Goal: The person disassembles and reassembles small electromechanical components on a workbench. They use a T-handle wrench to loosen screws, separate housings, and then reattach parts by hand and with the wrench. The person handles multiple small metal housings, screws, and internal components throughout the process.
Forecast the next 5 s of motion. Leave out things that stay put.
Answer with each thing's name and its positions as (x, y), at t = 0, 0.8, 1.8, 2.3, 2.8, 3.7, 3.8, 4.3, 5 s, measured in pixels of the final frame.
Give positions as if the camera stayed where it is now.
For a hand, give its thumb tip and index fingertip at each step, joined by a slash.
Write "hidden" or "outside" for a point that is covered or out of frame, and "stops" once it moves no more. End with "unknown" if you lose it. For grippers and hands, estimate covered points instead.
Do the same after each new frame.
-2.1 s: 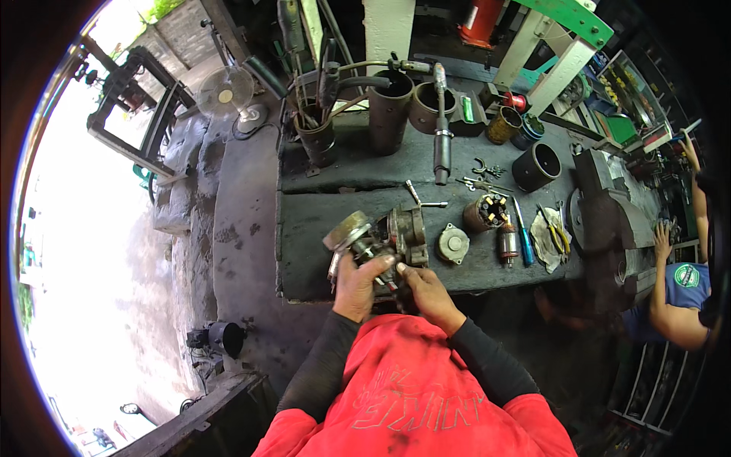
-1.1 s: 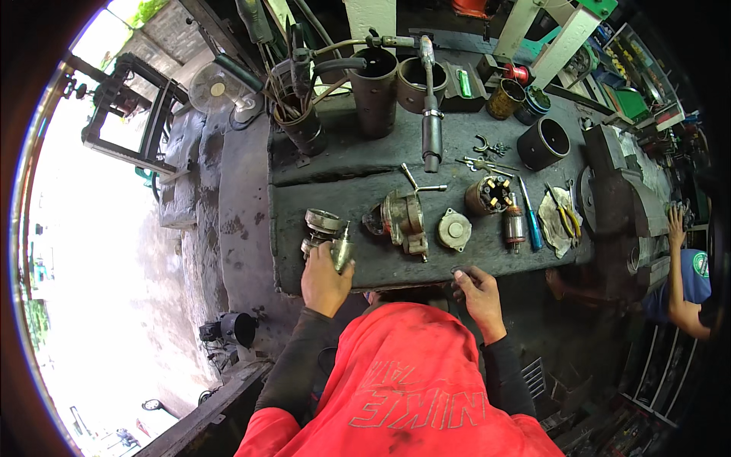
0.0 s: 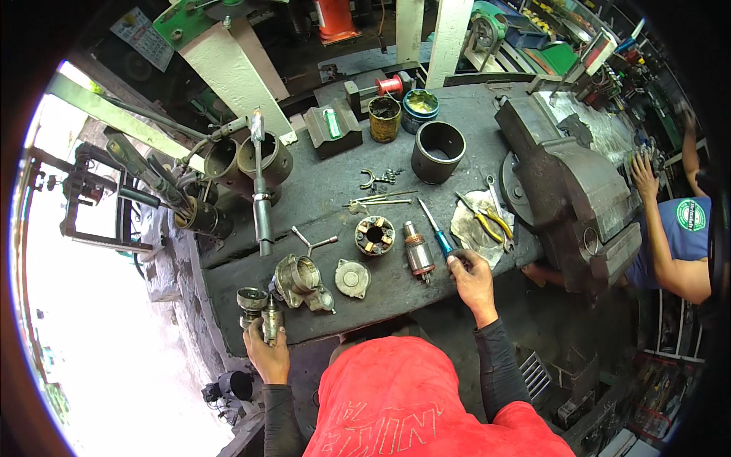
left hand: (280, 331)/(258, 320) (385, 254)/(360, 213) (369, 227)/(368, 211) (369, 226)/(367, 210) (370, 226)/(367, 210) (382, 264)/(361, 228) (383, 265)/(362, 230) (388, 271)/(362, 238) (382, 267)/(355, 225)
right hand: (450, 258)/(449, 258) (410, 237)/(412, 230) (374, 236)/(390, 223) (376, 241)/(389, 228) (373, 239)/(389, 226) (384, 243)/(399, 236) (384, 244)/(400, 237) (388, 249)/(400, 239) (401, 236)/(396, 230)

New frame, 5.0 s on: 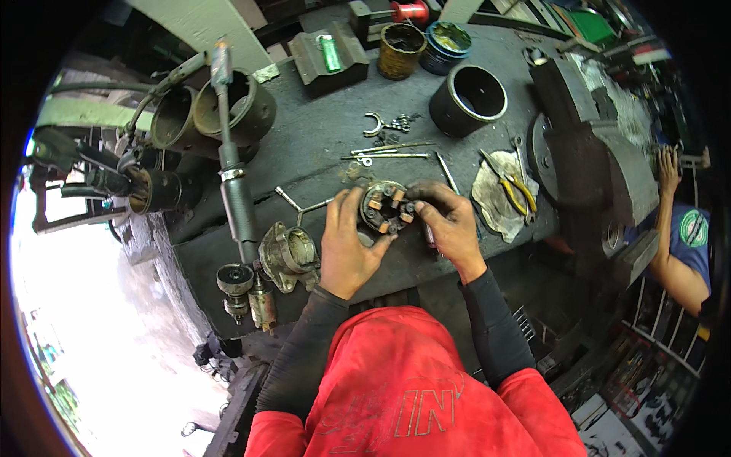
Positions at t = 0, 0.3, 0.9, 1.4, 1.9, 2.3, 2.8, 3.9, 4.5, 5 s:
brush holder ring with copper brushes: (388, 208) (383, 210) (368, 193) (367, 175) (369, 196) (372, 204) (379, 208) (382, 201) (383, 198) (388, 197)
left hand: (391, 238)/(360, 187) (374, 232)/(388, 171) (359, 221)/(384, 168) (357, 210)/(381, 156) (359, 219)/(383, 161) (367, 234)/(360, 167) (376, 235)/(363, 181) (387, 226)/(389, 198) (360, 223)/(359, 197) (364, 220)/(373, 194)
right hand: (419, 203)/(411, 194) (407, 200)/(400, 187) (381, 246)/(387, 224) (366, 264)/(371, 249) (386, 272)/(389, 258) (407, 227)/(408, 209) (409, 212)/(396, 195) (389, 216)/(400, 189) (416, 183)/(410, 176) (398, 212)/(405, 180)

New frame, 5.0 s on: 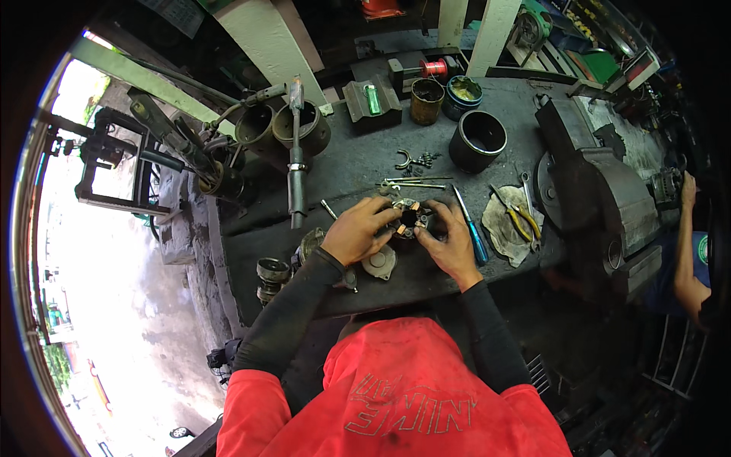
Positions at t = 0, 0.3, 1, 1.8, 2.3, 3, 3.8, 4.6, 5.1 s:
brush holder ring with copper brushes: (409, 217) (411, 217) (411, 215) (413, 214) (407, 217) (385, 213) (353, 209) (327, 204) (342, 191)
cylindrical motor field housing: (407, 228) (408, 229) (410, 224) (409, 225) (407, 223) (400, 219) (391, 215) stops
left hand: (389, 234)/(397, 212) (392, 233)/(399, 214) (396, 235)/(414, 219) (392, 227)/(406, 218) (384, 234)/(388, 218) (438, 241)/(433, 193) (335, 218)/(350, 191) (330, 197)/(331, 189) (351, 203)/(334, 178)
right hand: (416, 230)/(425, 205) (414, 232)/(423, 208) (415, 231)/(431, 201) (412, 232)/(427, 207) (414, 231)/(431, 205) (453, 220)/(452, 202) (422, 208)/(419, 208) (467, 228)/(466, 216) (513, 245)/(514, 239)

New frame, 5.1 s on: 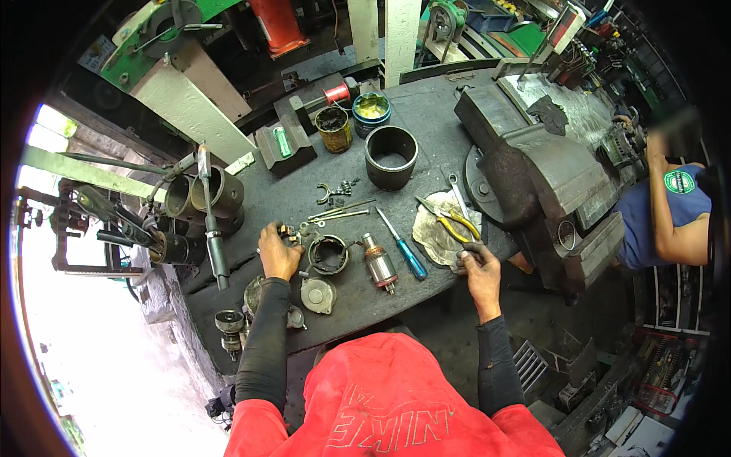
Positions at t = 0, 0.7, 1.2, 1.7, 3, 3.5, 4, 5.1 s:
motor armature with copper commutator: (380, 265) (380, 265) (380, 265) (380, 265) (380, 265) (380, 265) (380, 265) (413, 316)
left hand: (299, 246)/(277, 224) (295, 302)/(272, 285) (299, 300)/(286, 284) (280, 302)/(264, 290) (281, 293)/(274, 301) (366, 385)/(360, 394) (323, 376)/(314, 379) (429, 334)/(414, 311)
right hand: (464, 252)/(464, 246) (478, 230)/(482, 223) (406, 259)/(409, 248) (389, 36)/(390, 29) outside unknown

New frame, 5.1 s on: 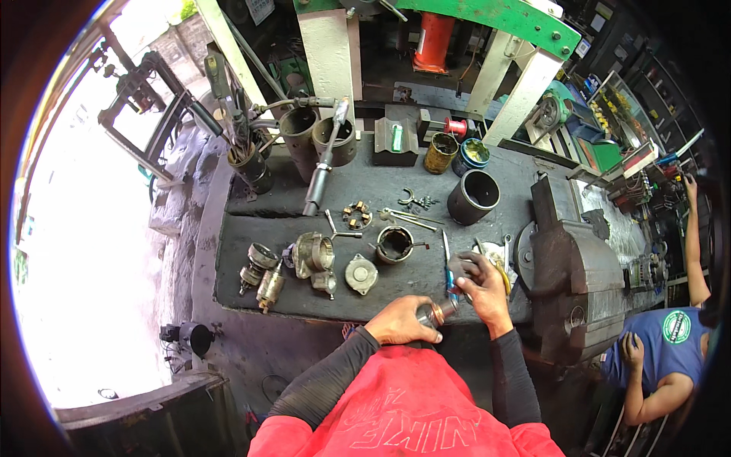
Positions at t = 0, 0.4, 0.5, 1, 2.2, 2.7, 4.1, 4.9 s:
motor armature with copper commutator: (432, 314) (402, 329) (407, 329) (421, 327) (419, 318) (422, 321) (426, 321) (407, 275)
small piece of dark sandpaper: (461, 270) (412, 318) (421, 316) (440, 328) (432, 320) (442, 321) hidden hidden
left hand: (436, 337)/(429, 315) (400, 349)/(405, 324) (400, 347)/(409, 320) (414, 342)/(419, 318) (414, 331)/(413, 308) (418, 343)/(420, 316) (412, 312)/(441, 289) (415, 263)/(411, 242)
right hand: (458, 282)/(460, 258) (420, 327)/(419, 315) (428, 320)/(427, 309) (429, 330)/(436, 305) (427, 338)/(425, 300) (436, 340)/(438, 305) (417, 334)/(423, 332) (397, 307)/(410, 302)

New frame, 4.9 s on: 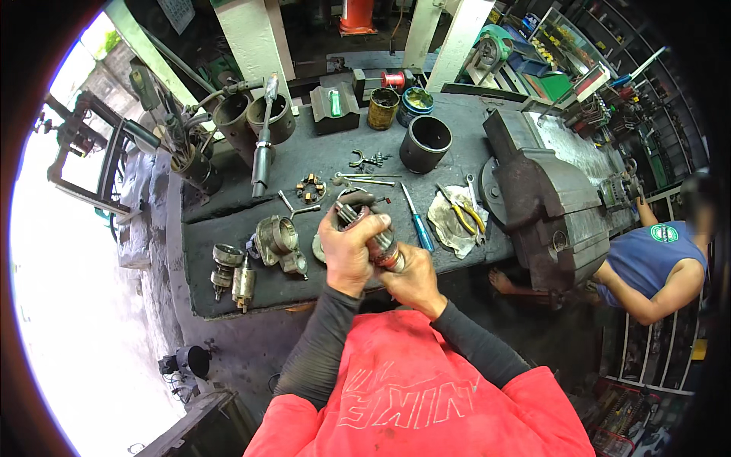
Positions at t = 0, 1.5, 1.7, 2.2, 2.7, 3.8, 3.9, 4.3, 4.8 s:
motor armature with copper commutator: (372, 234) (384, 218) (378, 217) (379, 206) (381, 228) (376, 214) (376, 230) (378, 232) (379, 225)
left hand: (378, 220)/(368, 199) (392, 206)/(388, 185) (395, 206)/(393, 182) (395, 189)/(390, 170) (399, 212)/(404, 184) (389, 198)/(385, 189) (395, 213)/(394, 195) (393, 223)/(404, 185) (389, 207)/(398, 174)
right hand: (372, 270)/(384, 262) (369, 253)/(378, 258) (369, 256)/(378, 258) (376, 236)/(389, 237) (368, 268)/(378, 271) (369, 243)/(381, 244) (359, 271)/(371, 274) (360, 280)/(368, 276) (366, 264)/(378, 266)

